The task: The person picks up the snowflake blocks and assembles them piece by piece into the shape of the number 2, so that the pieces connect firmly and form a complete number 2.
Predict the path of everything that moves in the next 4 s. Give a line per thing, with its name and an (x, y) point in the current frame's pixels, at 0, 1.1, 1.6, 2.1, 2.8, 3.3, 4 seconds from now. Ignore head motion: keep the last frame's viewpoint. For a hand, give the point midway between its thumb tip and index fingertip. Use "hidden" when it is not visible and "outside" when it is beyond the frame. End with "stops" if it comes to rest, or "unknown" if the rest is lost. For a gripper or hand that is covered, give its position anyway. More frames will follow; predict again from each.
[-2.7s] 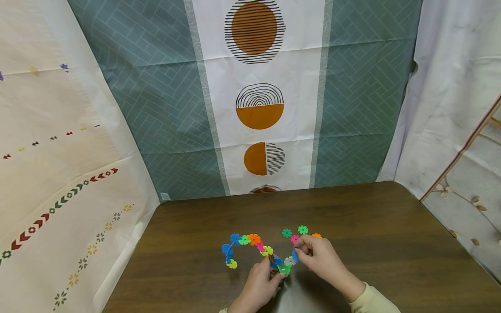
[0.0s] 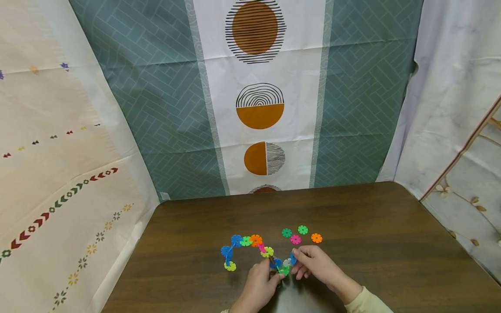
orange snowflake block: (316, 237) (316, 238) (316, 239) (318, 247) (308, 248) (303, 250) (299, 251)
right hand: (290, 258) (308, 242) (312, 241) (315, 249) (304, 248) (299, 248) (296, 250)

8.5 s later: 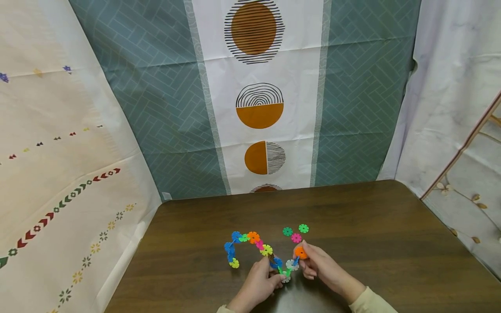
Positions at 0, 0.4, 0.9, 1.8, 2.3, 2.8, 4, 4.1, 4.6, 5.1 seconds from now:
orange snowflake block: (301, 252) (299, 255) (299, 255) (298, 258) stops

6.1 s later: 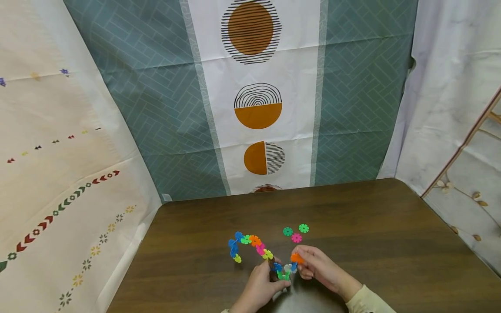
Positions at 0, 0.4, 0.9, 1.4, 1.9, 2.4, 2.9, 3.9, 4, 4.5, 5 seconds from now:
orange snowflake block: (297, 258) (297, 256) (296, 256) (295, 254) (287, 242) (294, 239) (295, 239) (292, 244) (292, 246) (292, 247) (288, 244)
blue snowflake block: (294, 267) (294, 265) (294, 267) (293, 265) (286, 251) (291, 249) (293, 249) (288, 253) (289, 255) (288, 256) (285, 253)
left hand: (285, 276) (285, 277) (285, 280) (286, 278) (281, 268) (286, 268) (286, 271) (282, 266) stops
right hand: (293, 256) (293, 254) (292, 256) (292, 255) (289, 269) (284, 278) (285, 279) (293, 254) (295, 249) (295, 241) (297, 248)

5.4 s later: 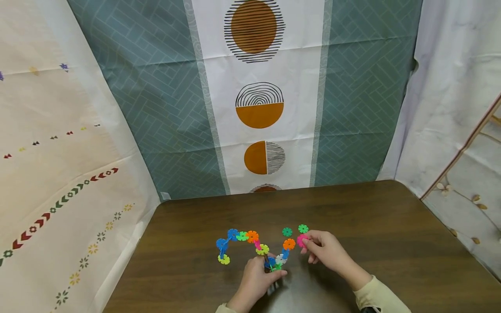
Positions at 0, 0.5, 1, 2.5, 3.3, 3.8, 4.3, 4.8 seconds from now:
right hand: (299, 244) (297, 237) (294, 243) (294, 248) (295, 245) (302, 235) stops

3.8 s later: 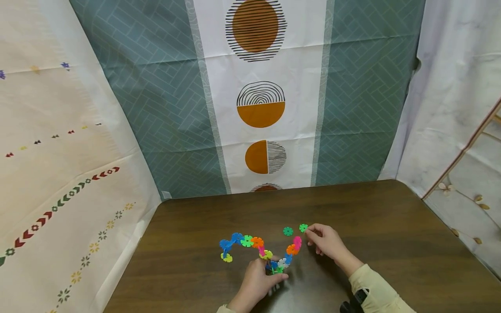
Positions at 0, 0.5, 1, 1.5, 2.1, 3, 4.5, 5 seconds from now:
light green snowflake block: (304, 228) (304, 228) (306, 230) (310, 238) (306, 238) stops
right hand: (303, 234) (303, 229) (303, 233) (307, 240) (305, 237) (306, 235) (293, 246) (292, 241)

